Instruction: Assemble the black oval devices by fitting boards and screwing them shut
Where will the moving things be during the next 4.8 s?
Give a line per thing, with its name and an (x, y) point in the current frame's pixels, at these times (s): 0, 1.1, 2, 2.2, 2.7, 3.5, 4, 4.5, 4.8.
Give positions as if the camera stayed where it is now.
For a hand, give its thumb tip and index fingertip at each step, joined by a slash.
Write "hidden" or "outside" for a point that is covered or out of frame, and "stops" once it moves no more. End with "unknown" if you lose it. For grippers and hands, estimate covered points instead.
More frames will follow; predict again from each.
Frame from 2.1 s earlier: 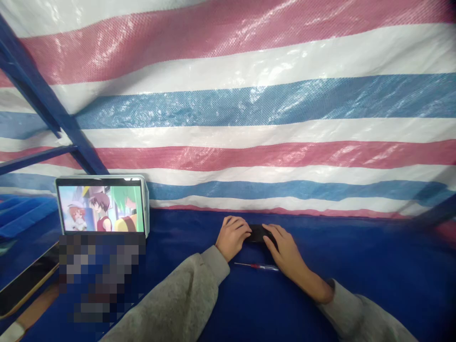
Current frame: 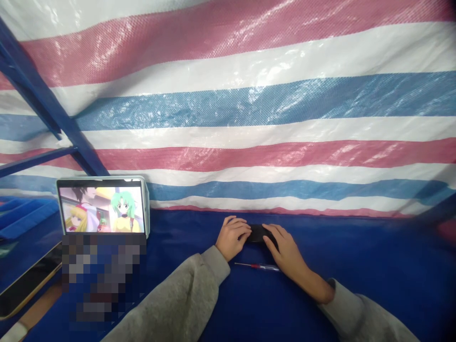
small red and clear screwdriver: (259, 267) (259, 267) (259, 267) (259, 267) (259, 267) (259, 267) (259, 267) (261, 271) (271, 245)
left hand: (250, 232)/(254, 235) (250, 232)/(254, 235) (249, 232)/(253, 234) (249, 232)/(252, 234) (250, 232)/(253, 235) (255, 238)/(258, 226) (258, 242)/(260, 225) (255, 236)/(260, 225) (256, 236)/(260, 225)
right hand: (266, 237)/(263, 226) (266, 237)/(262, 226) (266, 237)/(262, 226) (266, 237)/(262, 226) (266, 237)/(263, 227) (268, 241)/(265, 222) (270, 231)/(267, 225) (279, 272)/(273, 268) (278, 242)/(277, 245)

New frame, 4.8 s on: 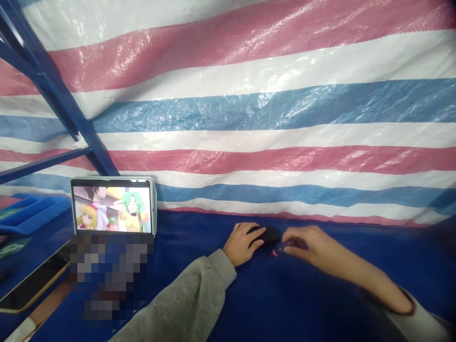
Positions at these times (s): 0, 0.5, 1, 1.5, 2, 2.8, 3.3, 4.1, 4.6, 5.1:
small red and clear screwdriver: (279, 250) (283, 220) stops
right hand: (286, 247)/(284, 250) (285, 216)/(285, 223) (287, 216)/(286, 222) (288, 218)/(287, 224) (282, 212)/(285, 219) (284, 215)/(275, 214) (286, 216)/(277, 215) (289, 220)/(274, 212) stops

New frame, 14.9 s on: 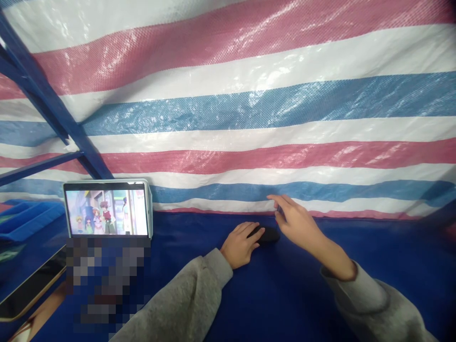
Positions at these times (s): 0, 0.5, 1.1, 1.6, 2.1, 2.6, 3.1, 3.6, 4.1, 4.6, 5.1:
small red and clear screwdriver: (278, 214) (282, 219) (265, 273) (262, 276) stops
black oval mouse top shell: (266, 238) (263, 236) (259, 233) (262, 240) (260, 242) (262, 236) (258, 228) (258, 226) (259, 226) (255, 219) (255, 219)
black oval mouse base: (267, 233) (265, 231) (261, 229) (263, 240) (261, 250) stops
small green and brown circuit board: hidden hidden hidden hidden hidden (258, 244) (258, 244) (258, 244) (260, 244) (263, 229) (262, 228)
left hand: (258, 243)/(266, 230) (258, 247)/(264, 227) (257, 237)/(256, 226) (258, 237)/(260, 231) (257, 259)/(259, 226) (258, 258)/(257, 225) (246, 228)/(248, 214) (247, 229)/(247, 217) (256, 245)/(254, 238) (257, 233)/(261, 225) (258, 235)/(260, 221)
right hand: (281, 212)/(268, 198) (283, 214)/(271, 205) (281, 270)/(274, 270) (269, 247)/(266, 239) (267, 254)/(259, 234) (267, 240)/(264, 227) (274, 229)/(269, 217) (272, 229)/(266, 222) (272, 230)/(266, 222) (271, 240)/(269, 220) (268, 235)/(269, 224)

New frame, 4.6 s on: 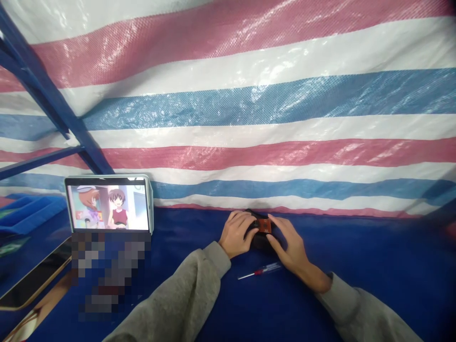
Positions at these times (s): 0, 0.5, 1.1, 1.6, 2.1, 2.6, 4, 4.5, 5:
black oval mouse top shell: (254, 214) (254, 214) (254, 214) (254, 214) (254, 214) (254, 214) (254, 214) (259, 222) (260, 222)
small green and brown circuit board: (262, 225) (262, 225) (263, 225) (264, 225) (263, 224) (262, 224) (260, 235) (260, 239) (260, 239)
left hand: (257, 230)/(260, 221) (258, 231)/(259, 218) (254, 230)/(262, 220) (257, 232)/(260, 218) (256, 229)/(257, 215) (256, 230)/(257, 214) (258, 239)/(256, 230) (258, 241)/(257, 234) (258, 240)/(256, 234)
right hand: (270, 236)/(268, 217) (267, 231)/(269, 220) (269, 232)/(269, 219) (273, 230)/(271, 232) (270, 233)/(271, 217) (270, 232)/(270, 218) (283, 226)/(274, 228) (282, 227)/(272, 229) (270, 230)/(266, 222)

